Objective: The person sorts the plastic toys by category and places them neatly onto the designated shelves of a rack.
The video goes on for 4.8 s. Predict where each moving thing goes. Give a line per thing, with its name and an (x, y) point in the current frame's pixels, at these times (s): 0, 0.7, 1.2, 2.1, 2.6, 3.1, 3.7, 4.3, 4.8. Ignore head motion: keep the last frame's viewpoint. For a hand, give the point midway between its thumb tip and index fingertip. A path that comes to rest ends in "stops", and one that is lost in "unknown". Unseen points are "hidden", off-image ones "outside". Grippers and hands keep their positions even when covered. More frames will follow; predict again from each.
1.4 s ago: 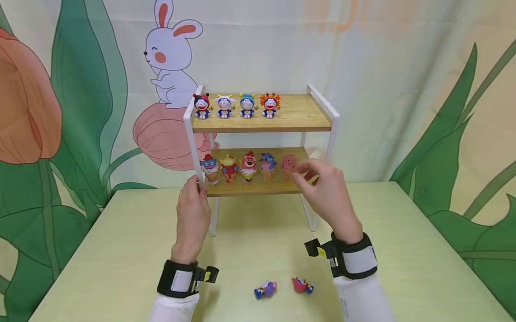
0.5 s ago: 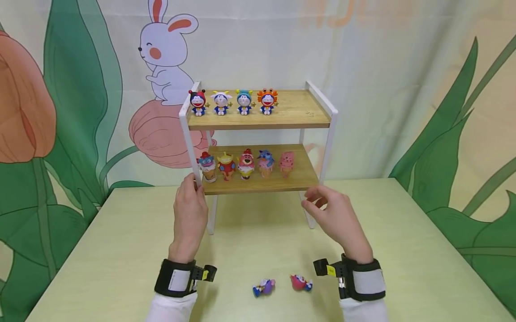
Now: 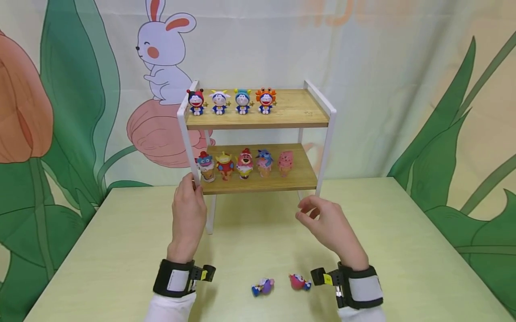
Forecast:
pink-hatted Doraemon figurine: (300, 283) (300, 283) (300, 283) (298, 277) (298, 280) (301, 274) (300, 255) (298, 226) (300, 215)
right hand: (287, 206) (280, 224) (280, 239) (280, 267) (280, 270) (282, 266) (280, 248) (279, 221) (282, 210)

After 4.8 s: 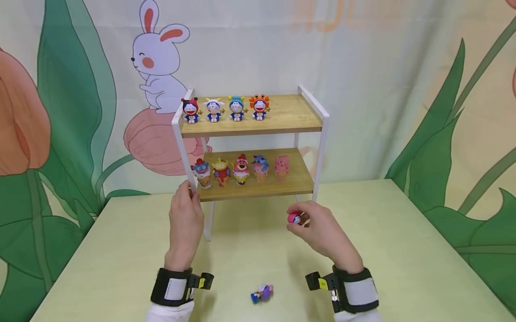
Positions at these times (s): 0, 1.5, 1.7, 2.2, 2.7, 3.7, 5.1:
pink-hatted Doraemon figurine: (296, 219) (295, 206) (293, 204) (295, 200) (294, 194) (290, 172) (287, 110)
right hand: (279, 214) (279, 202) (278, 201) (278, 196) (275, 191) (272, 170) (274, 112)

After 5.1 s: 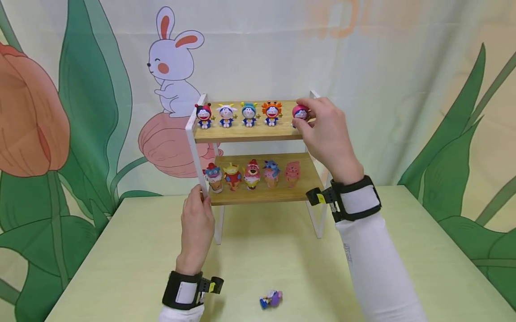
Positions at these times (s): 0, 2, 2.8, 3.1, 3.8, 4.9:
right hand: (286, 118) (280, 112) (285, 134) (291, 154) (291, 192) (282, 234)

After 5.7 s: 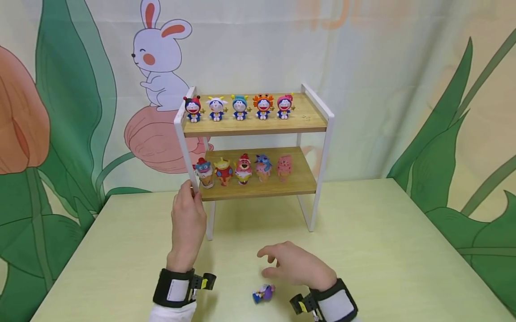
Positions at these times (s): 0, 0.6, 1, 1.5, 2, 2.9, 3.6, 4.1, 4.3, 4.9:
purple-hatted Doraemon figurine: (264, 294) (264, 294) (264, 294) (263, 296) (263, 296) (265, 277) (276, 258) (277, 253) (281, 250) (299, 232)
right hand: (255, 255) (251, 265) (252, 274) (255, 277) (255, 276) (256, 263) (265, 247) (266, 241) (269, 237) (285, 222)

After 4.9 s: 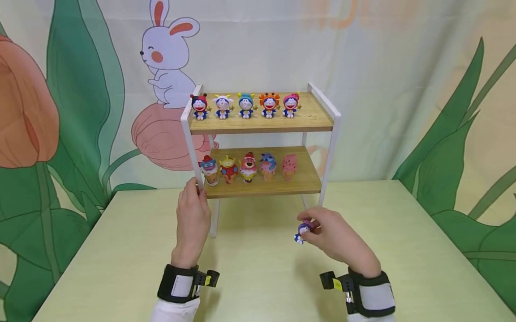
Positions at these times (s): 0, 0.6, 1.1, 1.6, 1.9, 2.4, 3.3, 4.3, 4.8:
purple-hatted Doraemon figurine: (303, 232) (309, 215) (316, 186) (314, 161) (317, 147) (315, 125) (311, 108) stops
right hand: (289, 221) (295, 206) (300, 182) (300, 158) (303, 147) (301, 125) (297, 111) (297, 106) (294, 100)

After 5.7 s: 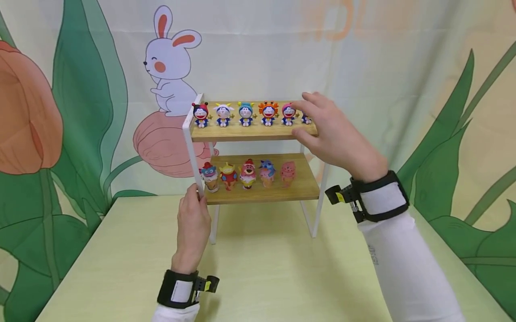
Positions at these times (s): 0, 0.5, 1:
right hand: (282, 124) (278, 158) (276, 187)

